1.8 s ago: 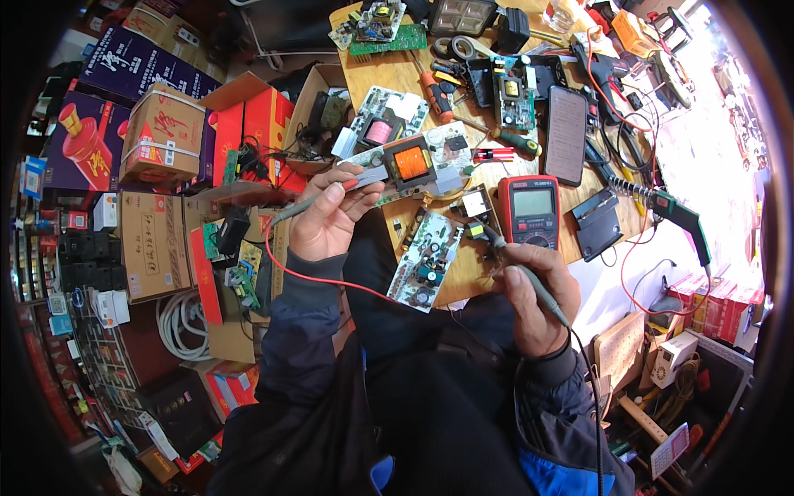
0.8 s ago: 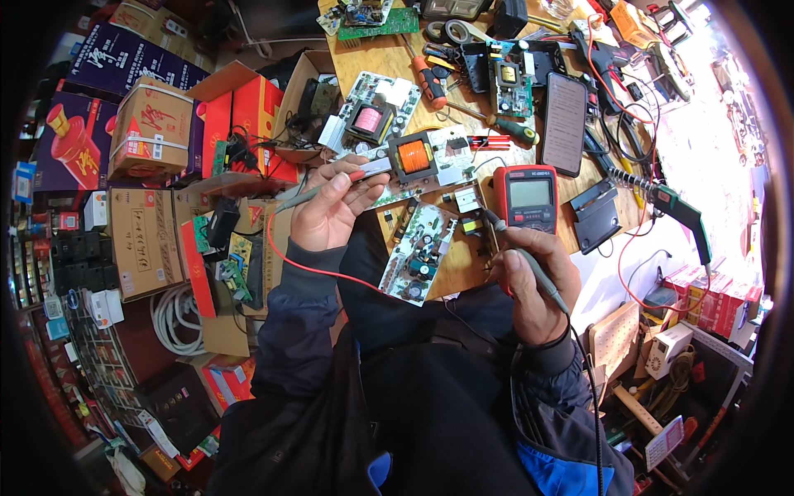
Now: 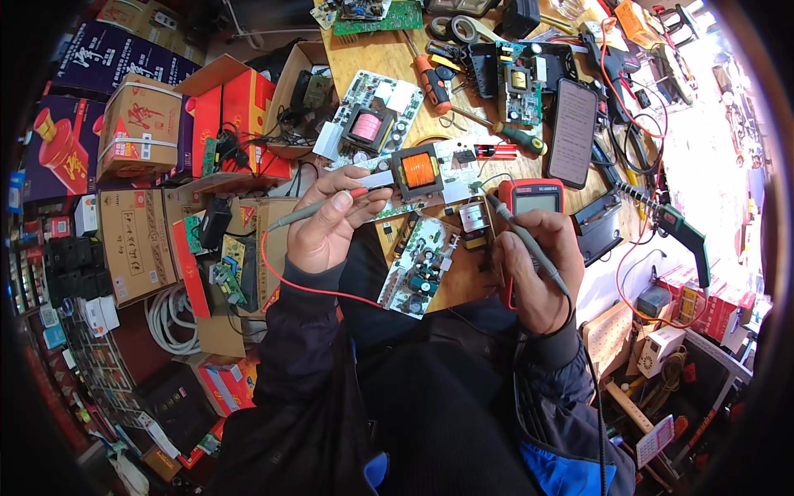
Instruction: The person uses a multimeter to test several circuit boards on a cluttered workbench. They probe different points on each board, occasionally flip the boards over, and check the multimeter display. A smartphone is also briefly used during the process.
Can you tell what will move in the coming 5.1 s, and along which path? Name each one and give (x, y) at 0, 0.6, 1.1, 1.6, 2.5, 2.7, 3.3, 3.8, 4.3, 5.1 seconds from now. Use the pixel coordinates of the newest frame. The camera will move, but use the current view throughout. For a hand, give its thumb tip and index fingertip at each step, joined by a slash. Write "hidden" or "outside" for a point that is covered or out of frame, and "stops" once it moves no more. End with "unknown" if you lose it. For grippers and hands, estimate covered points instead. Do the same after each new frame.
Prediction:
red multimeter probe: (320, 207) (400, 197) (433, 154) (436, 151) stops
black multimeter probe: (526, 239) (536, 207) (526, 208) (522, 205) stops
circuit board with orange transformer: (418, 175) (456, 166) stops
left hand: (337, 194)/(358, 181) (445, 180)/(443, 162) (455, 168)/(441, 163) (459, 171)/(443, 166) (462, 173)/(445, 171) (463, 174)/(447, 171) (454, 171)/(440, 168) stops
right hand: (506, 241)/(518, 220) (513, 203)/(515, 186) (501, 202)/(504, 192) (495, 200)/(498, 192) stops

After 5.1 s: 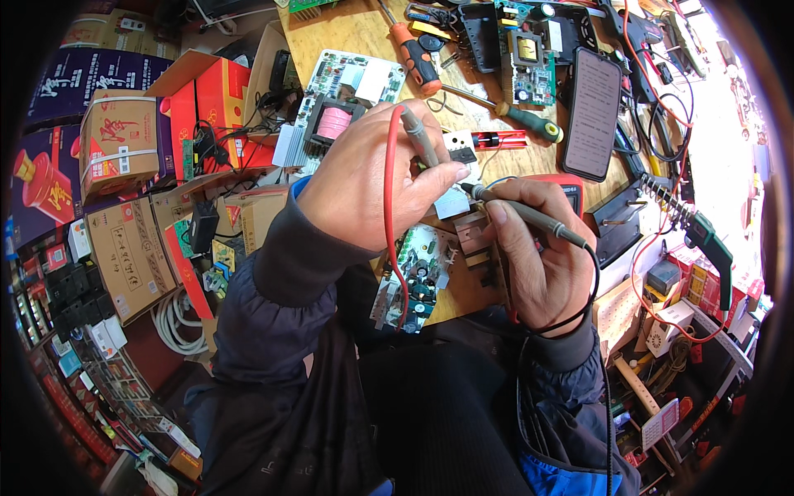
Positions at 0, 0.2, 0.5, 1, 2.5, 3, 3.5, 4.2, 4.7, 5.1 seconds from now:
red multimeter probe: (423, 143) (423, 143) (417, 135) (334, 254) (398, 243) (392, 244) (355, 314) (467, 372) (488, 370) (491, 367)
black multimeter probe: (527, 215) (527, 215) (535, 216) (563, 252) (530, 220) (538, 224) (569, 317) (492, 379) (512, 383) (517, 375)
circuit board with orange transformer: (453, 159) (453, 159) (453, 159) (453, 159) (453, 159) (453, 159) (453, 159) (453, 159) (414, 183) (407, 175)
left hand: (451, 171)/(431, 167) (451, 173)/(433, 168) (450, 167)/(433, 164) (418, 240)/(416, 205) (431, 226)/(428, 208) (427, 229)/(426, 207) (394, 293)/(391, 270) (428, 361)/(437, 332) (419, 198)/(408, 113) (420, 161)/(402, 96)
right hand: (495, 210)/(497, 199) (495, 210)/(497, 199) (502, 209)/(502, 198) (531, 244)/(532, 224) (498, 217)/(501, 209) (503, 220)/(506, 212) (544, 309)/(537, 274) (449, 387)/(468, 365) (479, 384)/(492, 369) (483, 380)/(498, 363)

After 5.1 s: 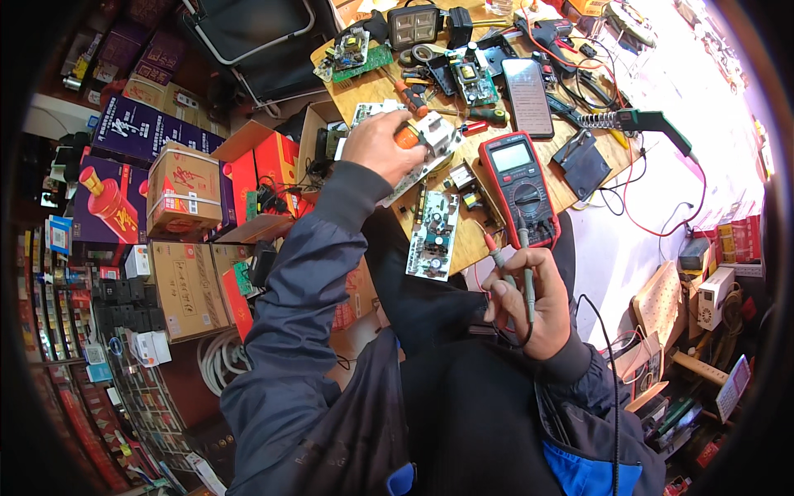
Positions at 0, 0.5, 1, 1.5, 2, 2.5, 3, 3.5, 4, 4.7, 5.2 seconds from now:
red multimeter probe: (502, 269) (490, 250) (430, 226) (414, 231) (419, 228) (443, 234) (448, 299) (470, 285) (469, 281) (468, 280) (500, 256)
black multimeter probe: (527, 273) (517, 259) (444, 237) (427, 240) (432, 239) (457, 248) (464, 303) (483, 286) (482, 282) (481, 284) (513, 267)
circuit board with orange transformer: (411, 146) (353, 223) (369, 264) (386, 276) (376, 278) (364, 272) (306, 187) (367, 98) (372, 68) stops
left hand: (420, 146)/(404, 117) (345, 205)/(339, 188) (364, 245)/(348, 235) (362, 261)/(384, 250) (348, 262)/(386, 248) (333, 268)/(375, 245) (287, 180)/(295, 165) (371, 91)/(363, 74) (377, 73)/(375, 52) (379, 77)/(378, 50) (394, 125)/(392, 120)
right hand: (500, 284)/(507, 264) (485, 271)/(491, 237) (404, 244)/(415, 222) (387, 257)/(396, 227) (391, 258)/(402, 226) (415, 262)/(425, 230) (430, 322)/(435, 294) (451, 306)/(460, 281) (450, 300)/(459, 274) (449, 298)/(459, 274) (489, 276)/(487, 239)

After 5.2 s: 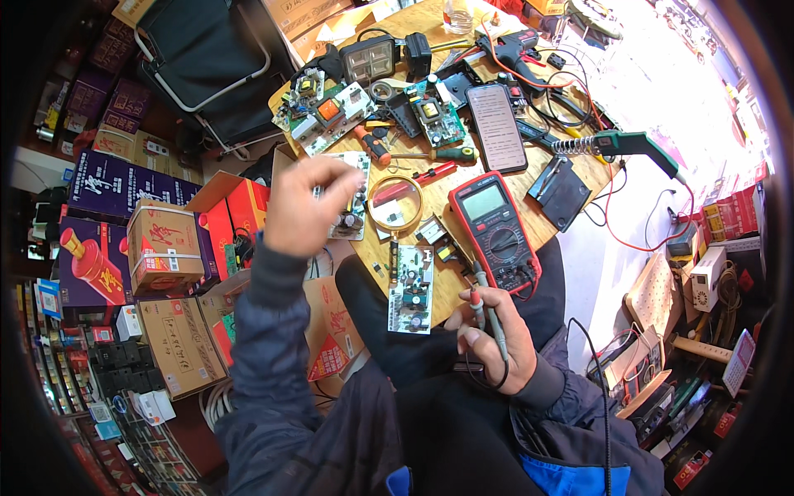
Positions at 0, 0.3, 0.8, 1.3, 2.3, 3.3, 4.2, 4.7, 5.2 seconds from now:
red multimeter probe: (479, 311) (462, 309) (420, 298) (407, 296) (401, 303) (469, 323) (507, 325) (512, 335) (506, 333)
black multimeter probe: (494, 320) (476, 321) (465, 313) (484, 304) (485, 316) (506, 299) (526, 301) (525, 313) (519, 312)
green circuit board with yellow transformer: (434, 114) (434, 114) (434, 114) (434, 114) (434, 114) (434, 114) (418, 111) (366, 200) (375, 213)
left hand: (355, 186)/(353, 179) (451, 318)/(448, 296) (416, 297)/(422, 286) (402, 283)/(407, 274) (396, 308)/(405, 271) (430, 295)/(425, 242) (424, 144)/(402, 79) (381, 234)/(343, 169) (391, 245)/(344, 184)
right hand: (469, 331)/(464, 296) (455, 330)/(447, 283) (438, 331)/(438, 276) (447, 325)/(454, 293) (444, 339)/(455, 311) (469, 316)/(475, 284) (484, 323)/(497, 295) (485, 331)/(494, 307) (478, 333)/(488, 307)

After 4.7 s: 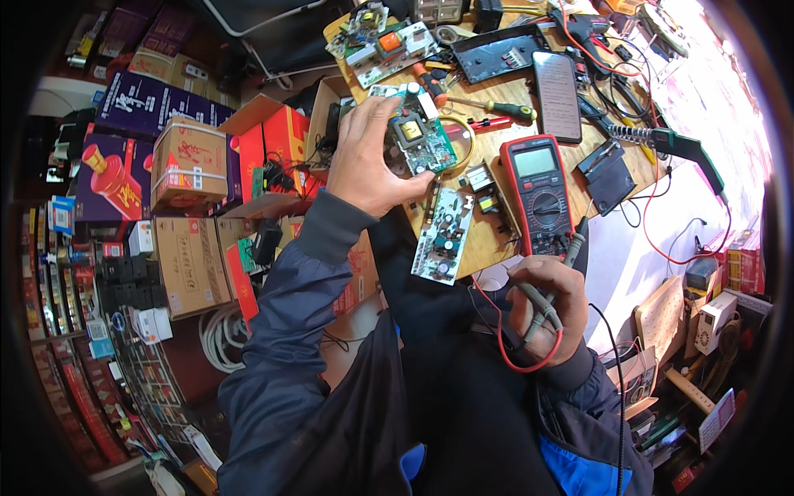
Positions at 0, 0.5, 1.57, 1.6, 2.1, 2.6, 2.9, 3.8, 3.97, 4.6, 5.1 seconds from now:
red multimeter probe: (540, 303) (535, 299) (521, 287) stops
black multimeter probe: (557, 283) (552, 279) (540, 267) stops
green circuit board with yellow transformer: (417, 133) (421, 150) stops
left hand: (426, 171)/(398, 98) (431, 186)/(396, 114) (443, 195)/(393, 107) (444, 195)/(393, 107) (432, 196)/(388, 110) (430, 197)/(390, 112) (430, 198)/(393, 113) (427, 193)/(403, 114) (427, 193)/(405, 113) (423, 193)/(400, 117) (421, 197)/(391, 116)
right hand: (513, 292)/(530, 268) (505, 293)/(524, 266) (498, 285)/(511, 256) stops

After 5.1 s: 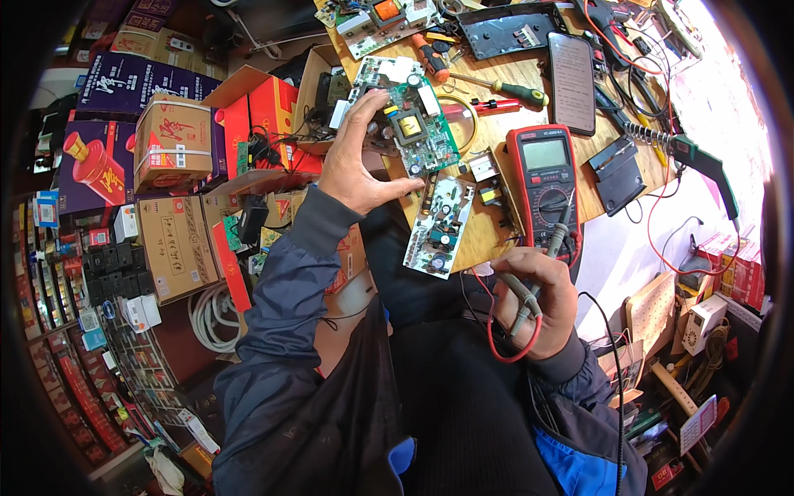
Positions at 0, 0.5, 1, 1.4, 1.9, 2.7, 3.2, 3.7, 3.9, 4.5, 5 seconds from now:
red multimeter probe: (520, 291) (520, 290) (520, 290) (519, 290) (518, 290) (519, 290) (519, 292) (519, 295) (520, 294) (519, 289) (537, 280)
green circuit board with yellow transformer: (417, 126) (419, 127) (419, 127) (420, 126) (420, 124) (418, 122) (414, 123) (423, 128) (416, 123) (378, 115) (406, 174)
left hand: (416, 182)/(386, 92) (418, 183)/(389, 93) (418, 182)/(393, 94) (419, 181)/(392, 93) (420, 178)/(393, 93) (418, 176)/(388, 95) (413, 175)/(395, 100) (419, 183)/(408, 118) (419, 182)/(384, 103) (396, 179)/(329, 94) (414, 229)/(362, 145)

